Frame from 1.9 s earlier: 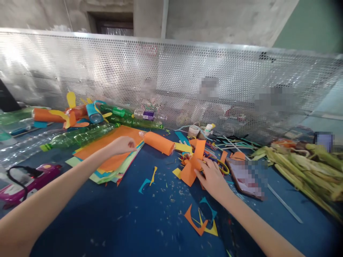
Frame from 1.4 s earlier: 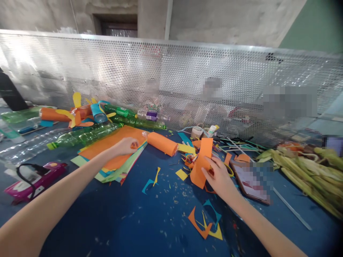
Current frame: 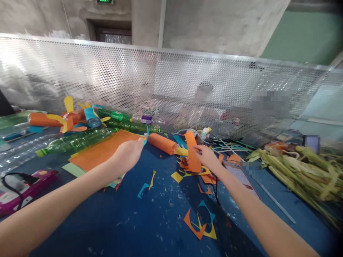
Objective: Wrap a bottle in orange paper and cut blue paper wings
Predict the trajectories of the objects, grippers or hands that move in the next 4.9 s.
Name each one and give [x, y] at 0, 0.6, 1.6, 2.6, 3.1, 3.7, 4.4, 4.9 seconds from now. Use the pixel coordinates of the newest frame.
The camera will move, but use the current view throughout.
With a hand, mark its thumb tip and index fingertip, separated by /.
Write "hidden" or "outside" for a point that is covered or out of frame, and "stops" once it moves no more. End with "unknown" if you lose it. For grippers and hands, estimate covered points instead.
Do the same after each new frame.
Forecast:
orange paper strip: [192, 151] [181, 146] stops
blue paper sheet: [145, 137] [177, 206] [178, 189] [178, 181] stops
left hand: [138, 149]/[140, 148] [202, 203]/[205, 197] [168, 238]/[170, 227] [159, 203]/[166, 206] [159, 203]/[165, 207] [160, 213]/[176, 217] [164, 226]/[178, 221] [164, 225]/[177, 219]
right hand: [195, 150]/[193, 147] [195, 142]/[192, 138] outside/[190, 232] [198, 208]/[201, 203] [198, 209]/[201, 207] [198, 209]/[201, 209] [191, 218]/[180, 213] [188, 227]/[179, 219]

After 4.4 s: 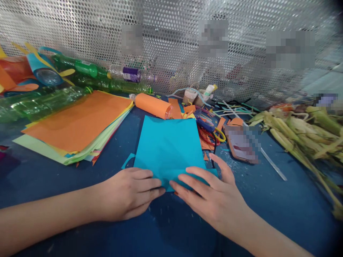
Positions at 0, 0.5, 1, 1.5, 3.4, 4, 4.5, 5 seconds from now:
blue paper sheet: [169, 152] [169, 151] [169, 152] [170, 153] [170, 154] [164, 154] [162, 156] [194, 118]
left hand: [150, 201]/[167, 195] [150, 201]/[166, 193] [146, 204]/[161, 197] [136, 200]/[146, 200] [132, 207]/[137, 201] [117, 193]/[126, 199] [119, 173]/[123, 171] unknown
right hand: [184, 193]/[170, 188] [179, 199]/[168, 192] [188, 206]/[187, 200] [208, 204]/[205, 202] [213, 208]/[211, 211] [178, 195]/[174, 169] [181, 194]/[180, 183] [265, 150]/[245, 126]

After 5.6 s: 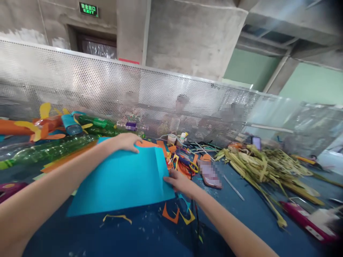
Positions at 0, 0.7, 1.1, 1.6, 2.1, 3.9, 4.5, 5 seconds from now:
scissors with red and yellow handles: [188, 164] [188, 164] [188, 164] [188, 151] [186, 141] [193, 137] [191, 142] [192, 149]
left hand: [139, 152]/[144, 143] [163, 218]/[163, 184] [164, 213]/[165, 186] [163, 215]/[163, 188] [162, 215]/[164, 188] [180, 159]/[180, 155] [191, 154]/[191, 149] unknown
right hand: [164, 176]/[165, 176] [194, 169]/[192, 168] [189, 168]/[190, 166] [186, 153]/[186, 150] [191, 140]/[191, 145] [199, 136]/[199, 140] [191, 139]/[187, 145] unknown

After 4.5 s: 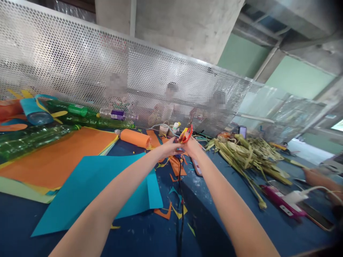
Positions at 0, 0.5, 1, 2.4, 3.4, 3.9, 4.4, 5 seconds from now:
blue paper sheet: [101, 188] [101, 188] [101, 188] [125, 199] [128, 187] stops
scissors with red and yellow handles: [186, 133] [188, 141] [189, 152] [178, 166] [165, 168] [157, 174] stops
smartphone in a pink case: [197, 167] [197, 167] [197, 167] [197, 167] [197, 167] [197, 167] [197, 167] [201, 160]

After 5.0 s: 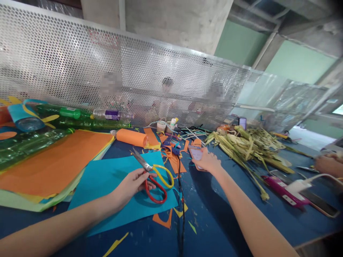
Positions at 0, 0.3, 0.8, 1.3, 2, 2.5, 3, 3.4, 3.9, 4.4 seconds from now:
blue paper sheet: [120, 188] [120, 188] [120, 188] [120, 188] [120, 188] [120, 188] [119, 187] [120, 187] [119, 186] [112, 147]
scissors with red and yellow handles: [152, 173] [152, 174] [152, 173] [152, 174] [153, 173] [149, 169] [176, 163] [166, 162] [163, 156] [183, 132]
left hand: [153, 172]/[155, 173] [152, 172]/[155, 173] [152, 172]/[155, 173] [152, 172]/[155, 173] [152, 172]/[155, 173] [152, 168]/[156, 166] [158, 213]/[162, 187] [159, 217]/[162, 189] [159, 216]/[164, 191] [155, 181]/[155, 170]
right hand: [193, 159]/[202, 152] [194, 159]/[202, 151] [191, 155]/[198, 151] [191, 154]/[197, 151] [194, 151]/[198, 149] [155, 183]/[156, 174] [169, 164]/[174, 166] [168, 170]/[169, 167] [164, 170]/[166, 165] [170, 138]/[177, 136]

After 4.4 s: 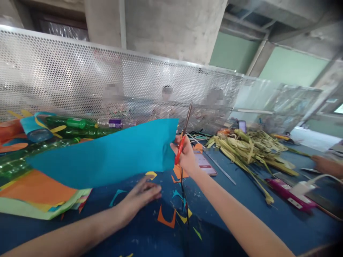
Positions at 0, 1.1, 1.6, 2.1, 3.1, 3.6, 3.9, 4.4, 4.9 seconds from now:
blue paper sheet: [118, 154] [130, 146] [110, 126] [104, 129] [111, 128] [110, 128] [110, 127] [110, 132] [111, 133]
scissors with red and yellow handles: [183, 138] [167, 143] [144, 168] [142, 170] stops
left hand: [159, 186]/[158, 175] [141, 164]/[142, 157] [118, 139]/[119, 136] [123, 143]/[123, 140] [125, 147]/[126, 149] [126, 149]/[130, 152] [127, 149]/[131, 153] [127, 151]/[133, 154] [128, 152]/[133, 156]
right hand: [171, 144]/[178, 141] [159, 147]/[163, 146] [140, 165]/[137, 179] [137, 174]/[138, 185] [134, 175]/[136, 185] [132, 176]/[134, 183] [136, 173]/[139, 188] [139, 173]/[140, 183] [139, 173]/[141, 184]

